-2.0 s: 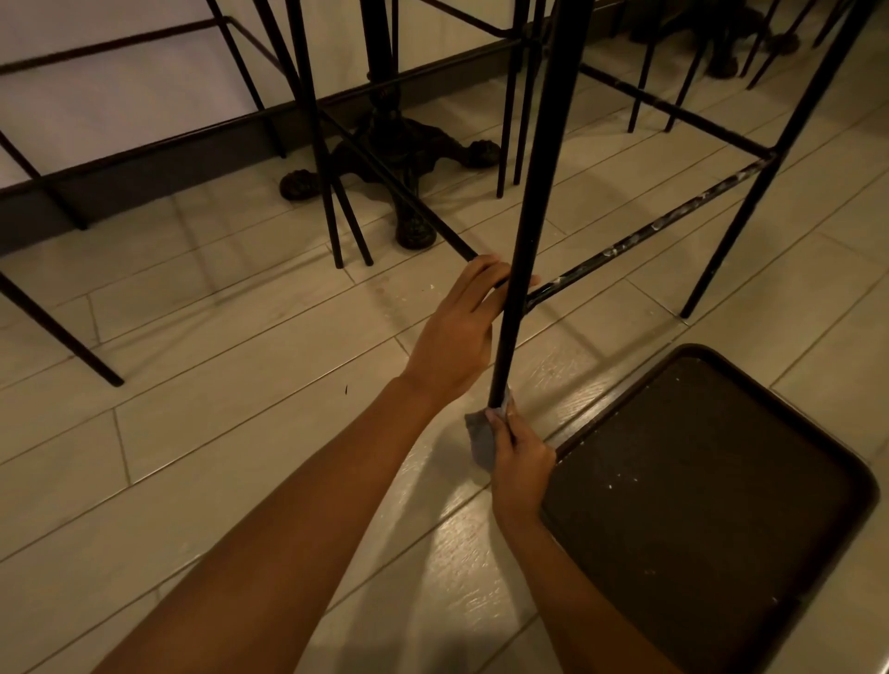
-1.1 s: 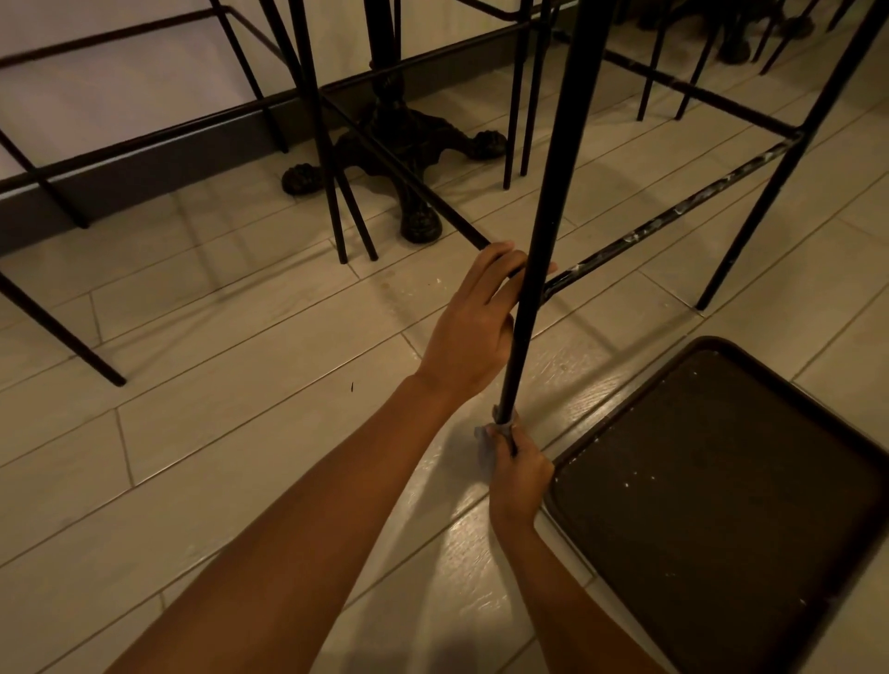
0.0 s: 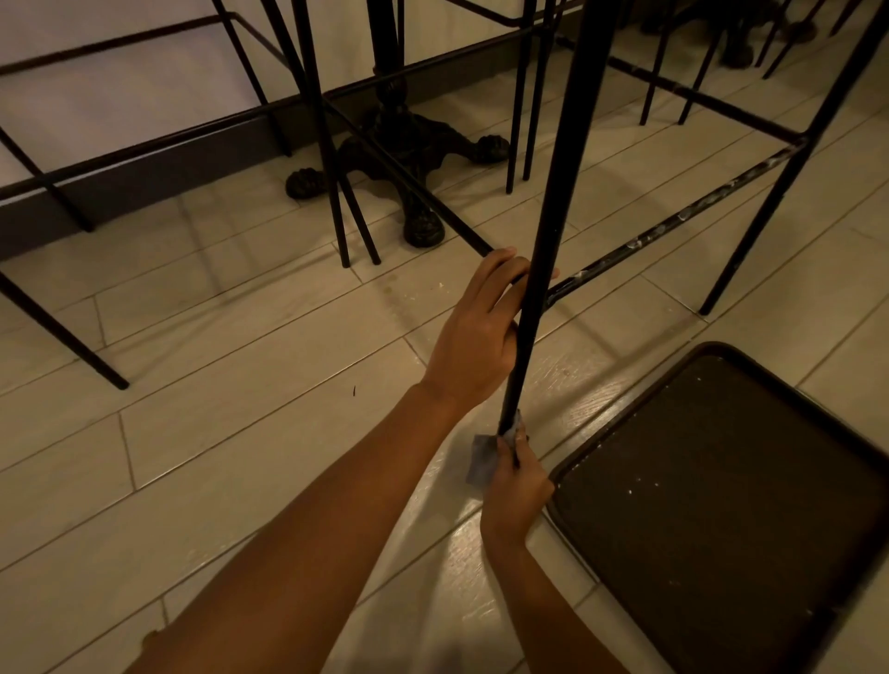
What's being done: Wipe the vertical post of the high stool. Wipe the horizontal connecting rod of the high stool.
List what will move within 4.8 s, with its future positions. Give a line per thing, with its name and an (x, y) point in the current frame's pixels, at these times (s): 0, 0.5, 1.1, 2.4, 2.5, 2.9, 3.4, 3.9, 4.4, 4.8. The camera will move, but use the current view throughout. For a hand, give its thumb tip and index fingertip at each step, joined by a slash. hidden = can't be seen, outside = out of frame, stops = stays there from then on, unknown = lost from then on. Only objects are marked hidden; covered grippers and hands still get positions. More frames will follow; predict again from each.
grey cleaning cloth: (488, 456) (488, 473) (489, 470) (511, 379) (515, 367) (517, 375) (547, 363) (605, 287) (615, 234) (600, 253)
left hand: (517, 307)/(538, 267) (516, 306)/(534, 266) (516, 306)/(529, 268) (534, 295)/(534, 262) (515, 309)/(528, 264) (528, 307)/(535, 260) (512, 355)/(509, 291) (624, 347)/(614, 300) (667, 264)/(626, 235) (605, 312)/(583, 224)
right hand: (504, 441)/(515, 423) (499, 457)/(505, 447) (496, 462)/(504, 448) (523, 363)/(545, 337) (524, 354)/(547, 325) (528, 356)/(553, 328) (556, 341)/(568, 317) (615, 271)/(624, 254) (678, 261)/(674, 234) (650, 267)/(645, 226)

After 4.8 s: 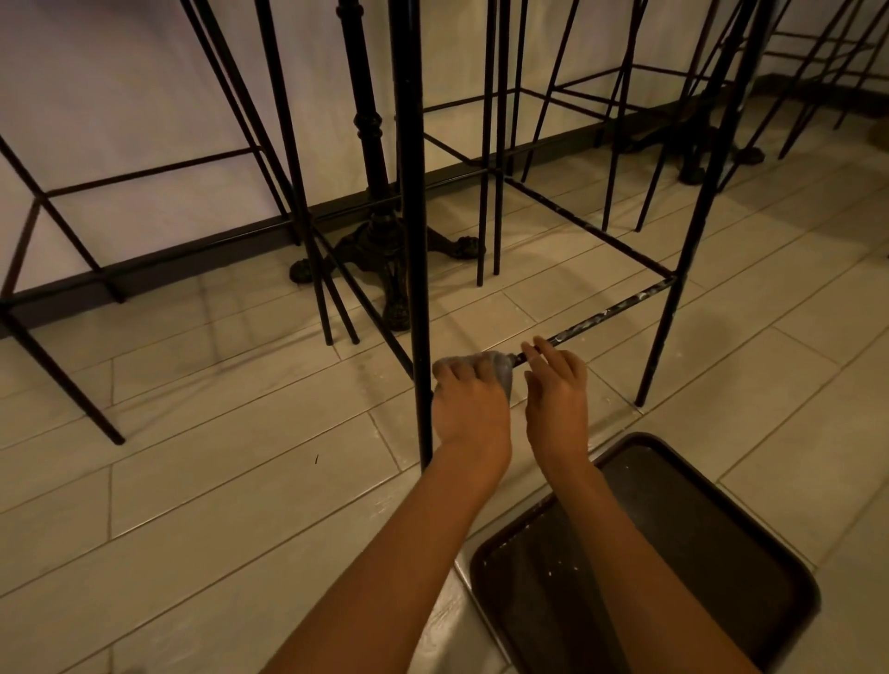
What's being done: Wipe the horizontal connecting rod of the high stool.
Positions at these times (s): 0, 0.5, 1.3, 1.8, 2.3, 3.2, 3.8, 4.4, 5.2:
grey cleaning cloth: (483, 367) (507, 371) (518, 362) (518, 359) (564, 341) (568, 345) (559, 346) (549, 351) (604, 327)
left hand: (486, 413)/(471, 345) (480, 394)/(486, 349) (493, 398)/(502, 335) (498, 387)/(510, 329) (536, 405)/(538, 354) (547, 393)/(555, 336) (531, 375)/(548, 329) (525, 383)/(543, 335) (584, 342)/(596, 305)
right hand: (533, 377)/(528, 345) (540, 385)/(529, 348) (549, 385)/(535, 345) (552, 388)/(535, 342) (586, 350)/(569, 325) (585, 334)/(575, 320) (585, 327)/(579, 317) (584, 332)/(579, 318) (626, 316)/(621, 299)

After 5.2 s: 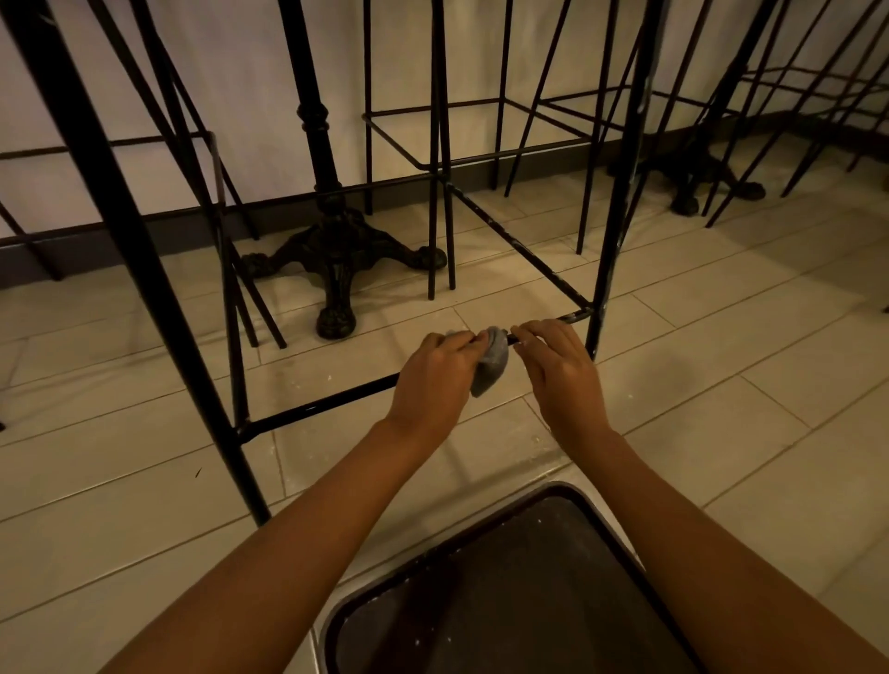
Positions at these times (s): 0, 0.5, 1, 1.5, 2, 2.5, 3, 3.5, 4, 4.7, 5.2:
grey cleaning cloth: (490, 360) (511, 354) (524, 349) (540, 343) (564, 336) (564, 336) (584, 324) (588, 322) (588, 322) (563, 322) (584, 354)
left hand: (465, 376)/(484, 333) (493, 358)/(510, 316) (507, 357)/(525, 315) (529, 351)/(541, 311) (546, 347)/(558, 313) (547, 348)/(559, 311) (566, 338)/(583, 290) (575, 332)/(584, 290) (580, 334)/(587, 301) (536, 384)/(568, 348) (605, 294)/(612, 309)
right hand: (522, 350)/(518, 330) (531, 340)/(527, 323) (550, 345)/(546, 325) (556, 338)/(548, 325) (615, 300)/(632, 282) (604, 293)/(610, 276) (604, 293)/(610, 278) (605, 292)/(611, 277) (605, 292)/(610, 277) (603, 296)/(603, 279) (617, 287)/(601, 309)

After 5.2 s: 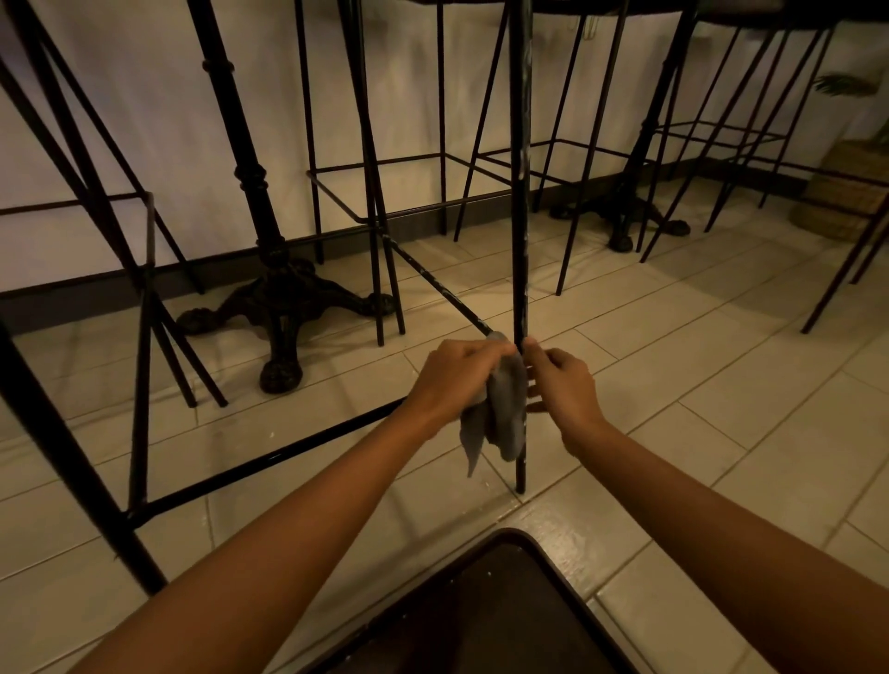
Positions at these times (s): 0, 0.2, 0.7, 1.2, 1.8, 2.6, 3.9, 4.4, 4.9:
grey cleaning cloth: (497, 403) (493, 406) (502, 382) (534, 360) (583, 323) (524, 219) (507, 31) (506, 121) (508, 167)
left hand: (511, 343)/(521, 357) (497, 358)/(519, 340) (497, 345)/(492, 335) (501, 332)/(500, 320) (526, 334)/(518, 306) (502, 335)/(507, 340) (519, 321)/(516, 311) (515, 321)/(514, 313) (519, 322)/(522, 317)
right hand: (527, 334)/(519, 355) (503, 347)/(488, 368) (517, 347)/(504, 345) (549, 335)/(528, 321) (594, 287)/(598, 279) (531, 197)/(542, 171) (507, 57)/outside (504, 139)/(510, 80) (509, 179)/(512, 114)

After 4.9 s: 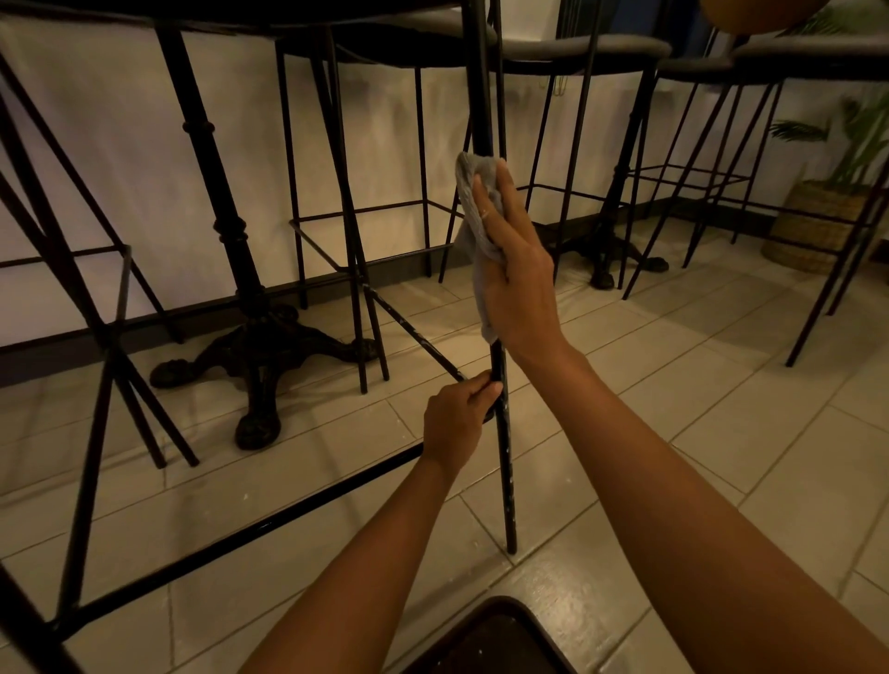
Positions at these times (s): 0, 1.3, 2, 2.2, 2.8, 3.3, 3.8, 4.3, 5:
grey cleaning cloth: (476, 229) (498, 317) (503, 367) (502, 366) (502, 406) (499, 420) (499, 424) (505, 447) (500, 442)
left hand: (497, 379)/(501, 372) (492, 394)/(495, 382) (490, 407)/(485, 411) (494, 409)/(488, 411) (487, 407)/(486, 414) (490, 407)/(489, 411) stops
right hand: (478, 241)/(477, 179) (501, 301)/(510, 262) (506, 345)/(510, 314) (505, 344)/(510, 311) (509, 384)/(513, 361) (503, 401)/(504, 388) (504, 414)/(506, 388) (517, 429)/(508, 414) (513, 424)/(506, 402)

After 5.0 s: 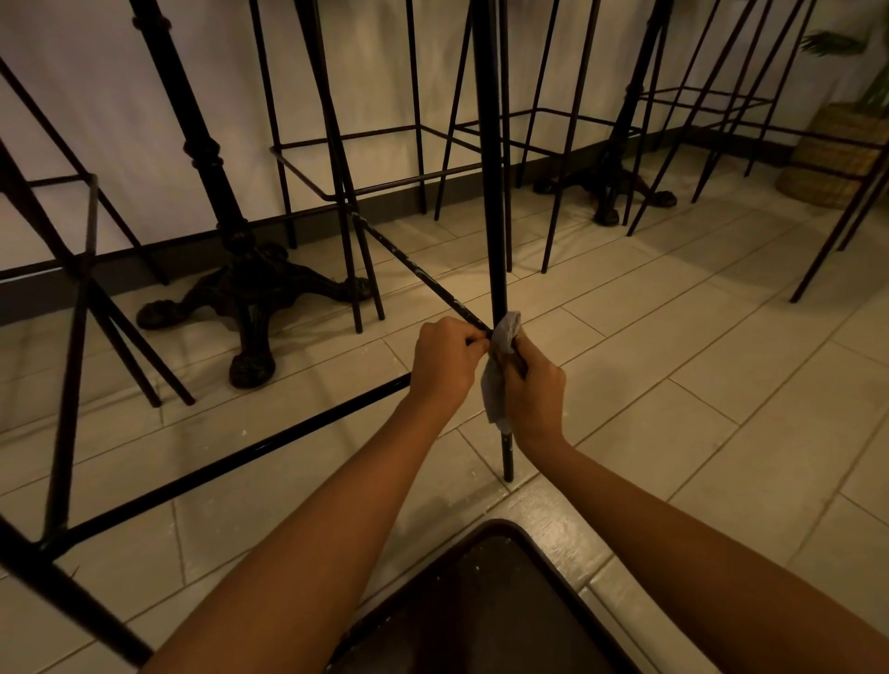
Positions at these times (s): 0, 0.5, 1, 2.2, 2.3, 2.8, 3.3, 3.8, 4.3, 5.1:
grey cleaning cloth: (499, 370) (499, 377) (504, 402) (503, 414) (504, 405) (504, 428) (502, 430) (503, 434) (504, 453) (503, 454)
right hand: (512, 350)/(506, 329) (511, 361)/(506, 334) (516, 382)/(503, 376) (515, 397)/(504, 388) (517, 390)/(506, 376) (514, 412)/(503, 408) (512, 420)/(502, 409) (510, 424)/(506, 404) (510, 443)/(501, 445) (508, 451)/(501, 446)

